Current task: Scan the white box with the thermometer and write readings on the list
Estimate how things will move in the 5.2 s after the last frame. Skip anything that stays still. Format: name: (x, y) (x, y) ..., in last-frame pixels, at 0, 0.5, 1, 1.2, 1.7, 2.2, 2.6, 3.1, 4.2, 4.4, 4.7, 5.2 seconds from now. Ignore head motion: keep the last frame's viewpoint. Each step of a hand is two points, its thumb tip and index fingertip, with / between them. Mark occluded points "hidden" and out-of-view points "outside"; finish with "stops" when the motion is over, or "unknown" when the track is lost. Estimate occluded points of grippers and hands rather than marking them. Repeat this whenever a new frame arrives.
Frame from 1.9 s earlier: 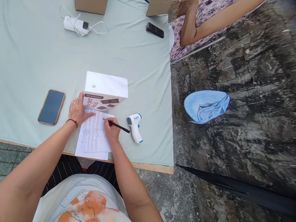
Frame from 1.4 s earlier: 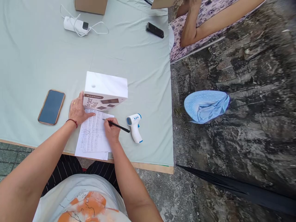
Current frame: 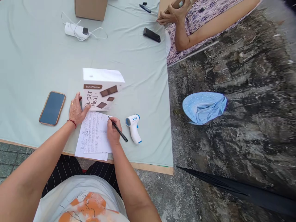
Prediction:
black pen: (118, 129) (133, 134) (112, 131) (112, 126) (110, 131) (112, 131) (114, 123) stops
white and blue infrared thermometer: (134, 127) (134, 127) (134, 127) (134, 127) (134, 127) (134, 127) (132, 124) (105, 117) (100, 117) (101, 118) (102, 122) (114, 125)
left hand: (90, 105)/(80, 92) (88, 103)/(81, 93) (88, 103)/(81, 93) (88, 103)/(81, 93) (88, 104)/(81, 94) stops
right hand: (110, 121)/(109, 121) (122, 123)/(119, 118) (110, 125)/(109, 123) (107, 121)/(108, 120) (107, 124)/(106, 121) (118, 128)/(110, 121) (125, 127)/(133, 122) (100, 122)/(99, 122) (95, 120)/(96, 121) (96, 121)/(96, 121) (96, 126)/(96, 124) (105, 130)/(104, 127)

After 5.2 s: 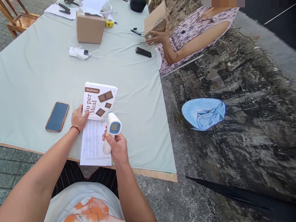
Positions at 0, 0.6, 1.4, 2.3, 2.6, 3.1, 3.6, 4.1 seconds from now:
black pen: (114, 129) (114, 129) (115, 137) (115, 134) stops
white and blue infrared thermometer: (112, 129) (130, 128) (131, 133) stops
left hand: (88, 110)/(85, 105) (93, 113)/(85, 106) stops
right hand: (105, 135)/(105, 133) (125, 133)/(132, 129) (116, 135)/(116, 129) (105, 130)/(105, 131) stops

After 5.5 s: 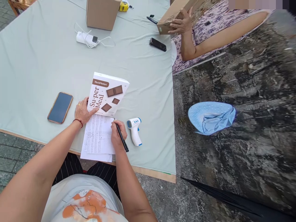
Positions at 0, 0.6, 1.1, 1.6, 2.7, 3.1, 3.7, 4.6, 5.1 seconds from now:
black pen: (121, 136) (112, 130) (109, 137) (109, 137) (109, 137) (109, 137) (109, 137) (109, 128) (119, 131)
white and blue infrared thermometer: (135, 130) (135, 130) (132, 123) (113, 103) (113, 103) (117, 113) (131, 124) (137, 129) (137, 129)
right hand: (113, 124)/(112, 122) (120, 127)/(114, 120) (127, 127)/(130, 125) (109, 108)/(105, 109) (107, 108)/(105, 108) (109, 118)/(109, 115) (124, 128)/(127, 124) (119, 126)/(115, 126) (108, 126)/(108, 126)

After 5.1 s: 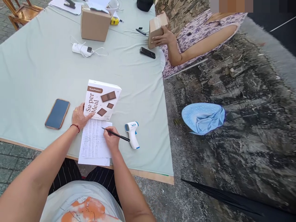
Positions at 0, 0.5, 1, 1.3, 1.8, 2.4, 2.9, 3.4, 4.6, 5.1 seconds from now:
black pen: (116, 134) (114, 134) (114, 134) (114, 134) (114, 134) (114, 134) (116, 134) (115, 134) (109, 153) (109, 153)
white and blue infrared thermometer: (132, 133) (132, 133) (132, 133) (132, 133) (132, 133) (132, 133) (132, 133) (132, 133) (132, 133) (123, 125)
right hand: (105, 130)/(105, 131) (104, 130)/(104, 131) (104, 130)/(104, 132) (105, 130)/(105, 131) (105, 130)/(105, 132) (105, 130)/(105, 132) (106, 130)/(106, 132) (106, 130)/(105, 131) (121, 133)/(121, 126) (119, 128)/(119, 125)

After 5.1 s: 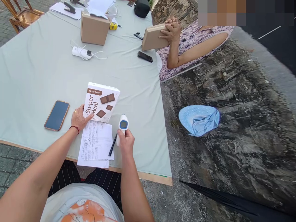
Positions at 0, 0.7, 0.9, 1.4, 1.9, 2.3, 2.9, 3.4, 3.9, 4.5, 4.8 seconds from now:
white Super Meal box: (102, 102) (100, 102) (100, 102) (100, 103) (93, 99) (92, 97) (94, 99) (95, 100) (99, 102) stops
black pen: (113, 144) (113, 144) (113, 144) (113, 144) (113, 144) (113, 144) (113, 144) (119, 144) (129, 146) (121, 141) (119, 140)
white and blue infrared thermometer: (123, 126) (109, 109) (108, 109) (108, 111) (159, 127) (174, 142) (138, 133) (134, 138) stops
left hand: (92, 114)/(85, 106) (93, 114)/(85, 106) (93, 114)/(85, 105) (92, 114)/(84, 106) (87, 109)/(81, 102) (87, 108)/(81, 101) (88, 110)/(82, 102) (90, 111)/(84, 104) (91, 113)/(84, 105) stops
right hand: (118, 129)/(118, 127) (104, 113)/(103, 112) (104, 113)/(103, 112) (103, 114)/(102, 113) (114, 128)/(111, 123) (118, 132)/(114, 126) (124, 133)/(127, 128) (116, 135)/(113, 137) (107, 133)/(106, 133) (104, 133)/(104, 133) (103, 133)/(103, 133)

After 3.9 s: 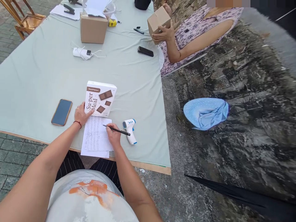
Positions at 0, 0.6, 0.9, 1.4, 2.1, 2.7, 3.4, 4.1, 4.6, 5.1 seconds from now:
right hand: (108, 127)/(107, 127) (105, 127)/(105, 128) (105, 127)/(105, 128) (105, 127)/(105, 128) (105, 127)/(105, 128) (106, 127)/(106, 128) (106, 127)/(106, 128) (111, 125)/(109, 123) (118, 129)/(111, 123) (125, 131)/(130, 128)

